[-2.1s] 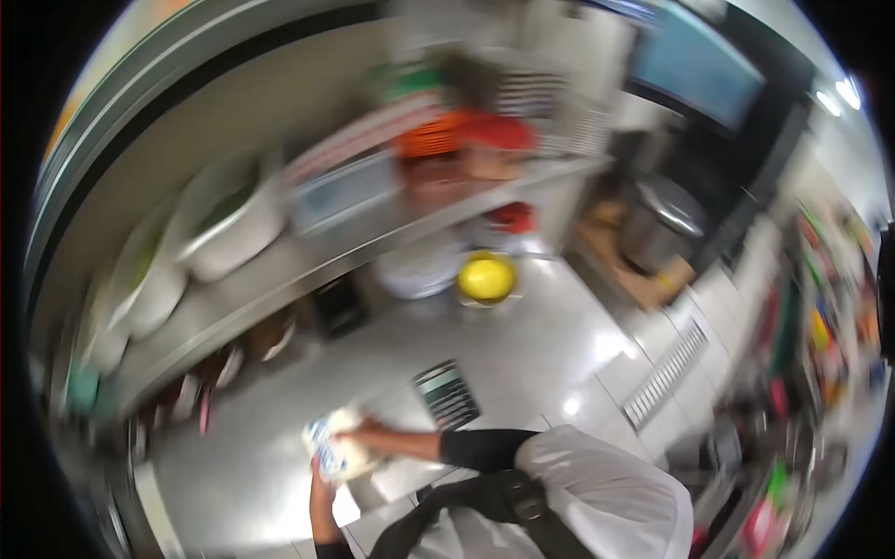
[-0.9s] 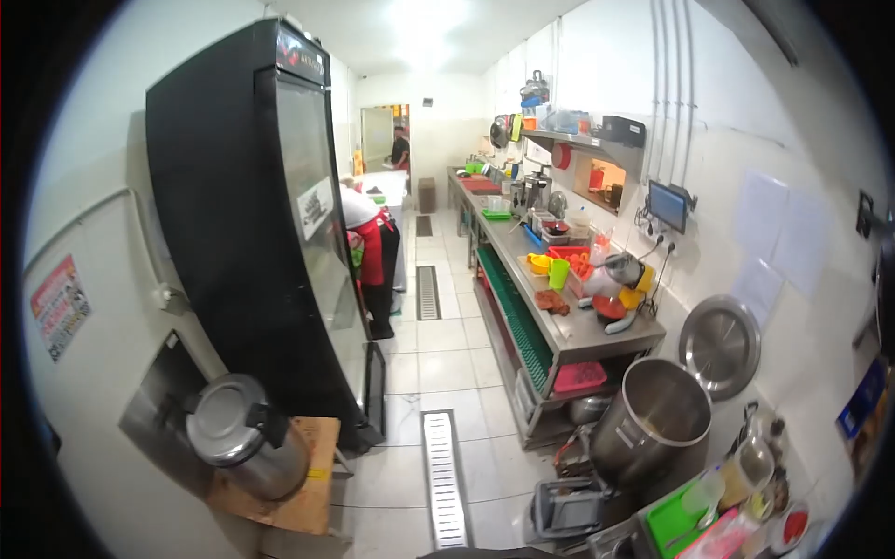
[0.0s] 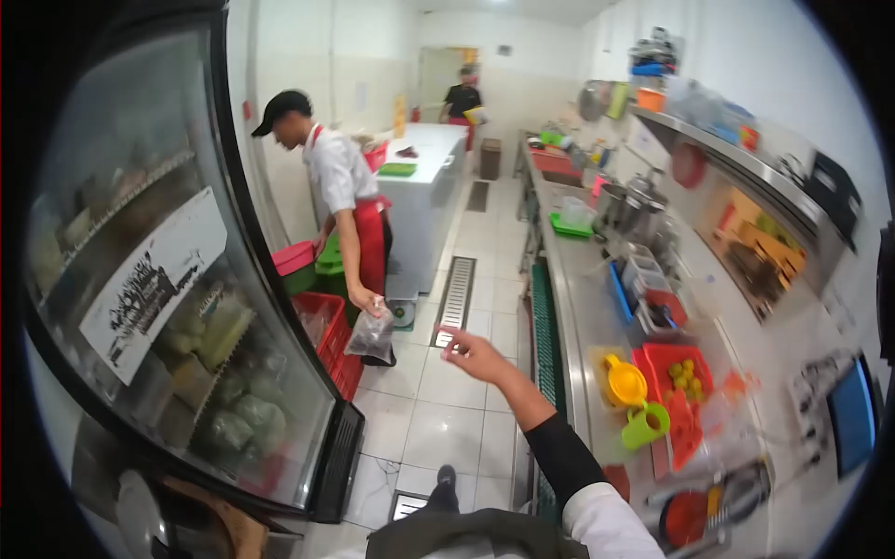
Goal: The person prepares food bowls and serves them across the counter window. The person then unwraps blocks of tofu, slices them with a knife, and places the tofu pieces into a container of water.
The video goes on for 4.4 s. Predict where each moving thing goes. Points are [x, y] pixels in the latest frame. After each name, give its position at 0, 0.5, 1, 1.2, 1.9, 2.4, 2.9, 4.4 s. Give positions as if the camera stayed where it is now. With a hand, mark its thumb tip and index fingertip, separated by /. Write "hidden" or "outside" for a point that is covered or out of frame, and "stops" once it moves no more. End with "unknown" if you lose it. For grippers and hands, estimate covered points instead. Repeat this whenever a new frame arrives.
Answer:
clear plastic food bag: [371, 334] [380, 268] [385, 297] [381, 384] [223, 363] hidden hidden hidden
left hand: [354, 513]/[353, 510] [357, 334]/[379, 340] [403, 321]/[381, 331] [392, 357]/[367, 374] outside/[209, 553] unknown
right hand: [444, 364]/[441, 340] [458, 277]/[451, 273] [406, 311]/[385, 324] [393, 359]/[375, 387] [230, 408]/[194, 359] unknown

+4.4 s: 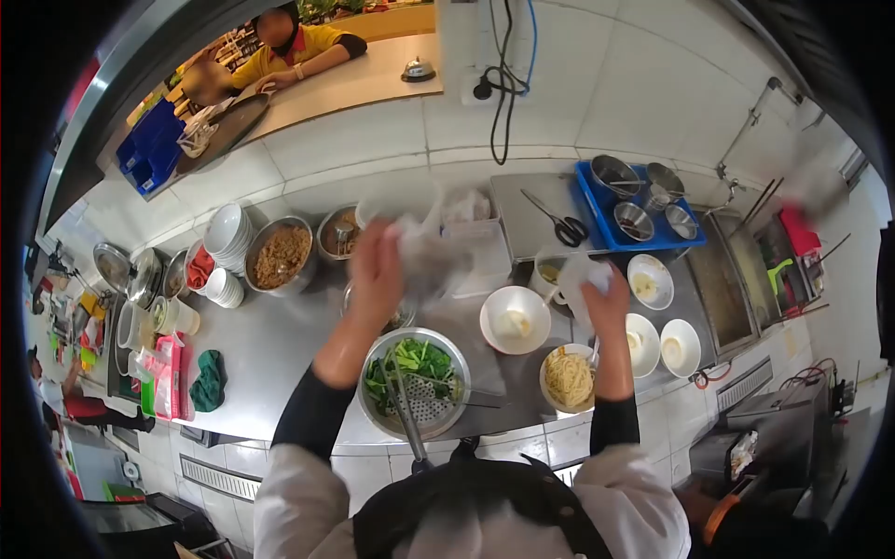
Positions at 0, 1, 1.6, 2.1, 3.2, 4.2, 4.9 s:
clear plastic food bag: [427, 256] [466, 245] [472, 262] [473, 260] [490, 286] [247, 312] [257, 367]
clear tub of green vegetable slices: [163, 314] [163, 314] [163, 314] [163, 314] [163, 314] [158, 315] [166, 157]
left hand: [393, 235]/[396, 244] [462, 242]/[459, 239] [465, 255]/[471, 244] [454, 231]/[452, 235] [393, 299]/[391, 277] [152, 319]/[156, 321] [162, 150]/[166, 150]
right hand: [582, 283]/[596, 262] [472, 252]/[471, 234] [480, 256]/[480, 248] [475, 253]/[476, 250] [484, 285]/[485, 263] [242, 308]/[250, 293] [256, 361]/[262, 352]

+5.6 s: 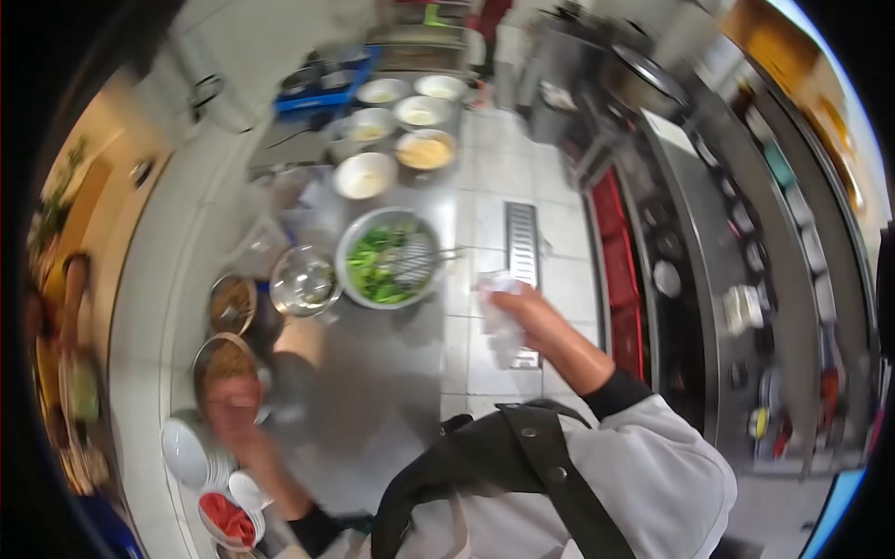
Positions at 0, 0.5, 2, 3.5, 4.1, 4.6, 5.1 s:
clear plastic food bag: [501, 310] [538, 354] outside hidden hidden hidden hidden
left hand: [228, 403]/[226, 387] [550, 369]/[530, 347] outside outside outside outside outside
right hand: [490, 298]/[482, 293] [542, 351]/[519, 352] [565, 542]/[550, 540] [529, 490]/[527, 478] outside outside [245, 517]/[240, 513]

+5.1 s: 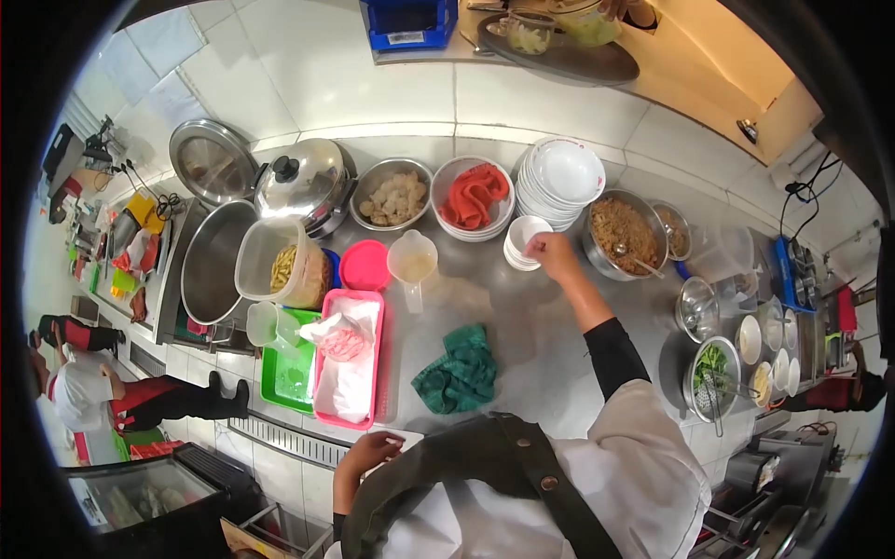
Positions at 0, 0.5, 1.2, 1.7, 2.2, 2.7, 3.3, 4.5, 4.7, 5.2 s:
small white bowl: [529, 238] [528, 238] [526, 237] [525, 238] [452, 282] [451, 267] [457, 296] [551, 328] [550, 320] [615, 333]
red cloth: [473, 196] [473, 196] [473, 196] [473, 196] [465, 197] [448, 295] [485, 314] [473, 199] stops
left hand: [400, 446]/[401, 437] [499, 340]/[484, 300] [539, 254]/[513, 221] [538, 272]/[490, 238] [421, 273]/[457, 260] [448, 271]/[456, 250] [463, 313]/[452, 270] [551, 306]/[562, 308] [546, 301]/[561, 304] [613, 309]/[629, 317]
right hand: [526, 256]/[529, 251] [524, 260]/[524, 258] [527, 244]/[526, 246] [554, 220]/[543, 218] [471, 205]/[473, 189] [471, 301]/[461, 277] [508, 287]/[482, 272] [707, 328]/[706, 327] [700, 325]/[696, 326] [695, 336]/[688, 330]

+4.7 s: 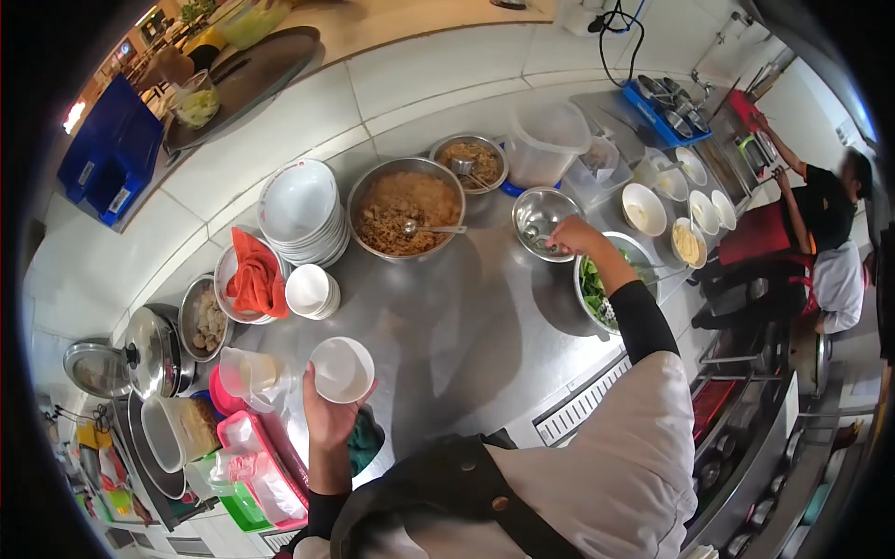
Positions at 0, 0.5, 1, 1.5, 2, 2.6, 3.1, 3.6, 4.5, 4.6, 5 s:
small white bowl: [341, 369] [426, 330] [430, 322] [404, 333] [276, 179] [257, 62] stops
small metal spoon: [544, 238] [479, 283] [438, 313] [545, 226] hidden hidden hidden hidden hidden hidden hidden
clear plastic measuring jug: [252, 377] [252, 377] [252, 377] [252, 377] [252, 377] [252, 377] [241, 361] [192, 168] [294, 24] stops
left hand: [307, 367]/[336, 351] [377, 330]/[415, 317] [369, 329]/[415, 316] [336, 337]/[374, 320] [183, 249]/[234, 218] [288, 471]/[308, 449] [301, 483]/[304, 461] [289, 462]/[287, 446] [314, 441]/[311, 443] [315, 445]/[313, 447] [267, 490]/[289, 469]
right hand: [554, 240]/[552, 244] [508, 292]/[498, 288] [474, 321]/[457, 314] [560, 219]/[564, 215] [243, 185]/[234, 179] [187, 156]/[180, 141] [236, 379]/[250, 388] [162, 141]/[193, 139] [237, 22]/[271, 3] stops

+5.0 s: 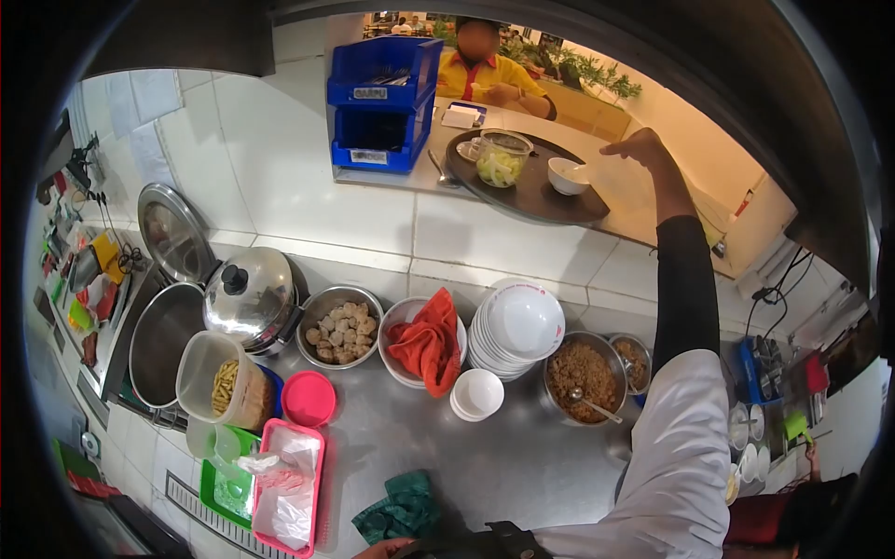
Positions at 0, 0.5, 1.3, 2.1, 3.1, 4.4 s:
clear plastic measuring jug: [618, 183] [619, 185] [619, 185] [625, 181] [203, 511] hidden
left hand: outside/[422, 546] outside/[408, 558] outside/[404, 556] outside/[403, 557] outside outside
right hand: [604, 153]/[627, 155] [606, 157]/[628, 156] [608, 156]/[630, 150] [618, 153]/[641, 158] [206, 540]/[213, 537] outside

